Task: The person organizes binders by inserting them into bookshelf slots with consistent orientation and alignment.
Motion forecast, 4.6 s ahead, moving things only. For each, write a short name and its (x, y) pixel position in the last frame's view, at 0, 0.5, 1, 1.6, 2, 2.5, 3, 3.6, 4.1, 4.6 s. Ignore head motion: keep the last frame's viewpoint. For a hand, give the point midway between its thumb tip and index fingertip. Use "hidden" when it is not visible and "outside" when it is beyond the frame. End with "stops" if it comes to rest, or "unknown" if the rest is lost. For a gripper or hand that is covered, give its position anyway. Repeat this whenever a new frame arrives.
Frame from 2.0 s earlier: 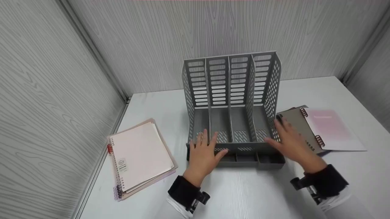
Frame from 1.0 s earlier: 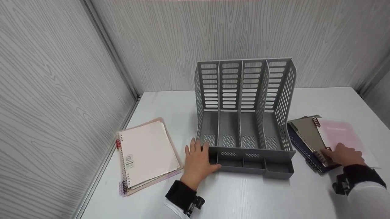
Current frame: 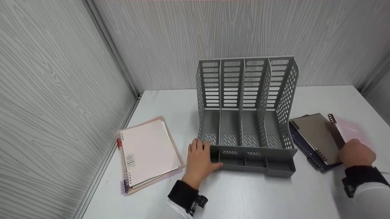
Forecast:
translucent pink notebook with red rings: (355, 135) (360, 115) (351, 109) (330, 102) (312, 102) (300, 102) (295, 102) (291, 103) (287, 102) (285, 102)
right hand: (348, 148) (359, 139) (350, 129) (330, 130) (311, 129) (299, 125) (294, 122) (291, 118) (287, 120) (287, 120)

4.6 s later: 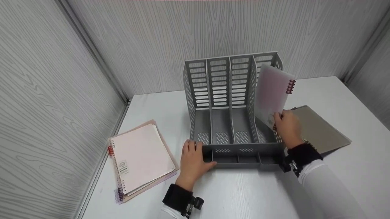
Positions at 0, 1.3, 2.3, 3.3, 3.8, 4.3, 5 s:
translucent pink notebook with red rings: (272, 97) (275, 102) (284, 102) stops
gray-brown ring notebook: (319, 130) (319, 130) (319, 130) (320, 127) (327, 124) (326, 103) (319, 111)
right hand: (275, 114) (274, 117) (297, 124) (307, 135) (315, 127) (330, 116) (320, 116)

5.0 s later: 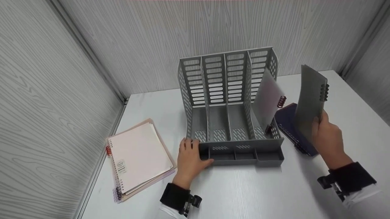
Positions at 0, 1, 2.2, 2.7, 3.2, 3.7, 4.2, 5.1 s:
gray-brown ring notebook: (310, 106) (313, 100) (265, 96) (262, 97) (262, 101) (265, 102) stops
right hand: (316, 111) (317, 114) (267, 102) (263, 102) (263, 105) (263, 116) (274, 116) (287, 129)

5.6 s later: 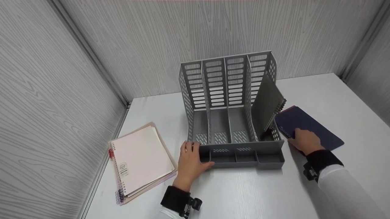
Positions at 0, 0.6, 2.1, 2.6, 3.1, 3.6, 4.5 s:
navy blue ring notebook: (309, 128) (313, 126) (304, 104) (301, 99) (305, 92) (308, 81) (277, 88)
right hand: (290, 135) (299, 126) (310, 114) (310, 111) (314, 108) (317, 103) (286, 103)

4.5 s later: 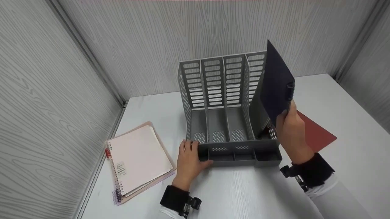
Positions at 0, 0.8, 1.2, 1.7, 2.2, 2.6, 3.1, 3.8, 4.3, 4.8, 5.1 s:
navy blue ring notebook: (276, 86) (261, 97) (261, 101) stops
dark red ring notebook: (314, 133) (314, 133) (314, 133) (314, 133) (314, 133) (314, 133) (314, 133) (314, 133) (314, 133) (314, 133) (302, 127)
right hand: (284, 101) (266, 105) (265, 106) (262, 109) (257, 118) (257, 120) (260, 115) (265, 128) (267, 127) (283, 134) (288, 138)

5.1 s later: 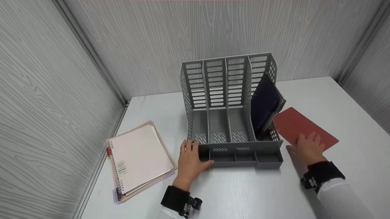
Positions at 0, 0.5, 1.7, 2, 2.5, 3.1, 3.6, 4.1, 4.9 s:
dark red ring notebook: (305, 129) (308, 131) (311, 86) (272, 98) (242, 100) (233, 101) (229, 104) (229, 106) (230, 116)
right hand: (289, 140) (299, 144) (304, 116) (273, 119) (245, 110) (236, 108) (231, 114) (230, 116) (232, 121)

